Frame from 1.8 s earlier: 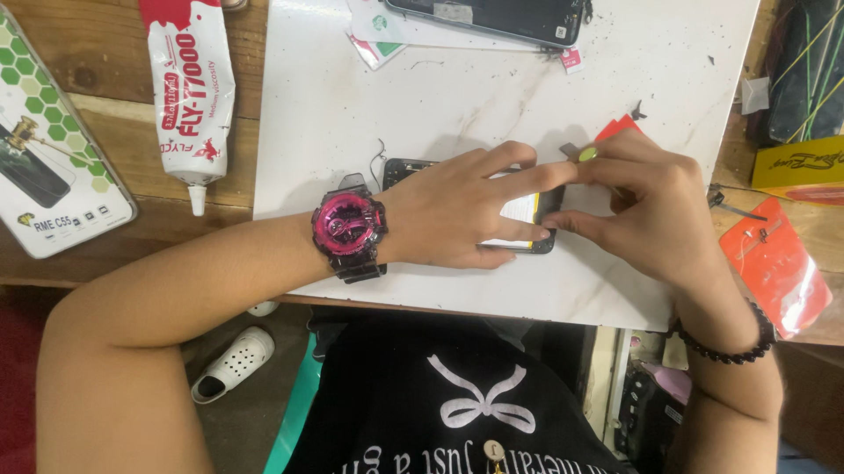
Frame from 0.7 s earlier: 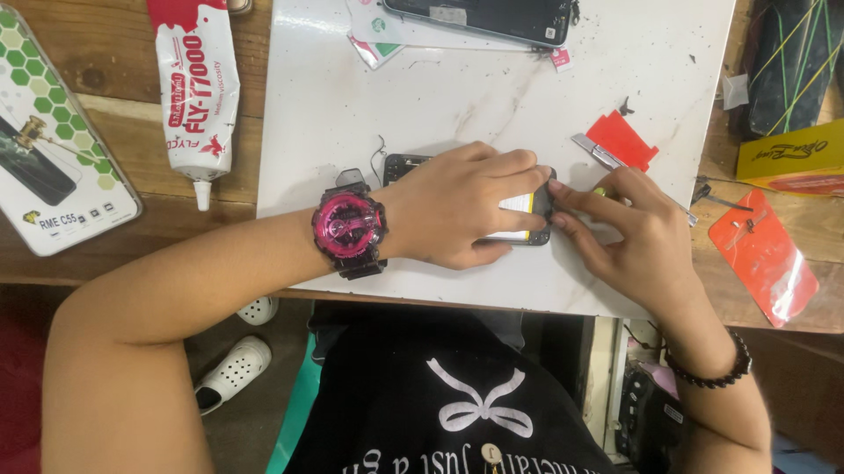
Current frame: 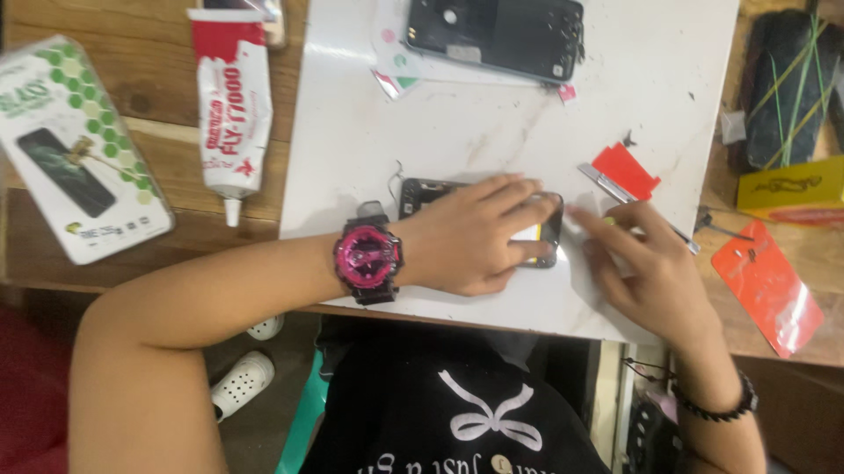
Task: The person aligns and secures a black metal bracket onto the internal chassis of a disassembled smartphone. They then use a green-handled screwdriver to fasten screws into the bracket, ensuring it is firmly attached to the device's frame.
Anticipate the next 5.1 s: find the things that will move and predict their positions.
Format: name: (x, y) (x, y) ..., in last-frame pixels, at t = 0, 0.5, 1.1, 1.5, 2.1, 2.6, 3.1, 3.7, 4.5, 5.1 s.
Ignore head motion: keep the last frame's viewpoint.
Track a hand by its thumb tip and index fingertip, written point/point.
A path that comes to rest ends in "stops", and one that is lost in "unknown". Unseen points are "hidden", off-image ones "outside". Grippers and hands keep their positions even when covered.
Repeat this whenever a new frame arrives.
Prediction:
green-handled screwdriver: (617, 225) (794, 32) outside outside outside (693, 209) (660, 231) (637, 257) (630, 259) (643, 251)
left hand: (510, 271)/(546, 247) (534, 290)/(572, 266) (541, 288)/(585, 260) (537, 285)/(579, 258) (535, 278)/(573, 252) (534, 273)/(571, 247) stops
right hand: (599, 242)/(583, 204) outside outside outside outside (734, 202)/(725, 205) (697, 224)/(693, 228) (643, 261)/(656, 259) (630, 265)/(646, 264) (662, 247)/(666, 249)

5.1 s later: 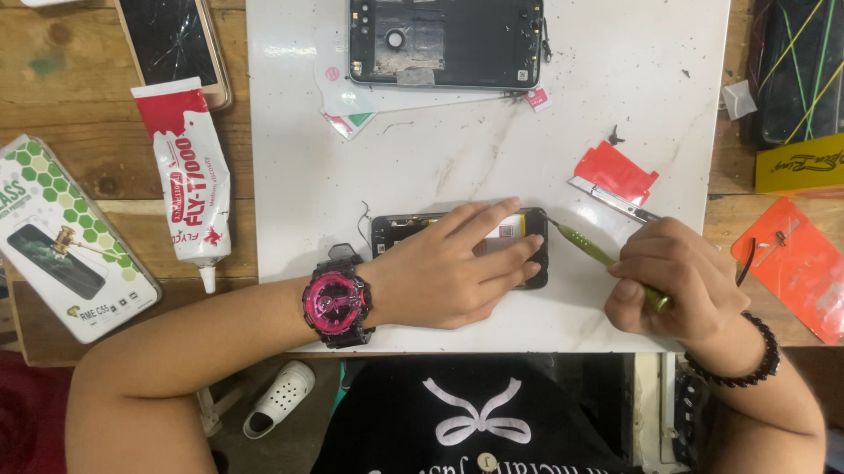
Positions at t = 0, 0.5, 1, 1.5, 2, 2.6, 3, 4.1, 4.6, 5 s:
green-handled screwdriver: (607, 261) (611, 253) (609, 254) (609, 225) (551, 205) (551, 208) (546, 212) (566, 204) (565, 203) (555, 206)
right hand: (625, 255)/(629, 257) (639, 244)/(643, 246) (637, 243)/(635, 247) (616, 228)/(639, 222) (558, 202)/(573, 174) (597, 224)/(576, 196) (592, 216)/(568, 193) (584, 215)/(613, 193) (587, 219)/(615, 199) (570, 210)/(595, 196)

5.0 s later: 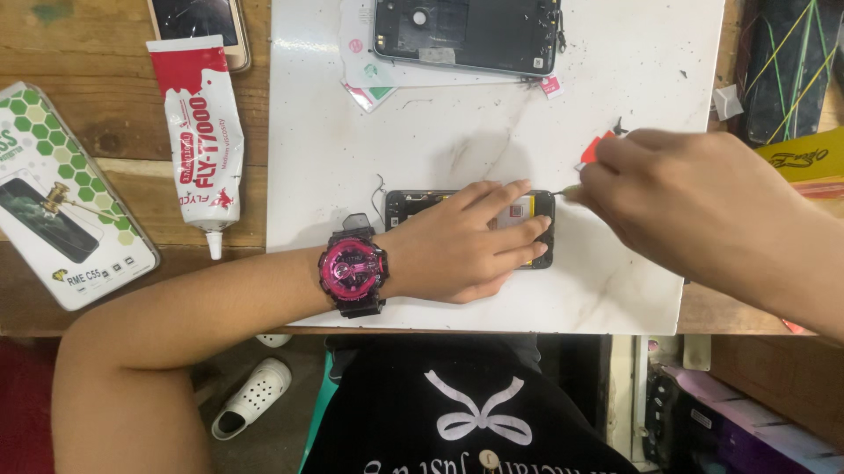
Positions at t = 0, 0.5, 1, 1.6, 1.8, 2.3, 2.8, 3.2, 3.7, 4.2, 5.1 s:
green-handled screwdriver: (574, 192) (634, 42) (584, 10) (586, 2) (619, 37) (619, 180) (618, 176) (618, 175) (616, 175) (614, 171) (613, 158)
right hand: (589, 197)/(613, 184) (612, 100)/(635, 91) (599, 24)/(605, 23) (597, 12)/(605, 7) (622, 41)/(630, 30) (626, 178)/(636, 167) (614, 172)/(630, 161) (611, 172)/(621, 159) (607, 171)/(616, 156) (606, 168)/(618, 157) (610, 147)/(607, 145)

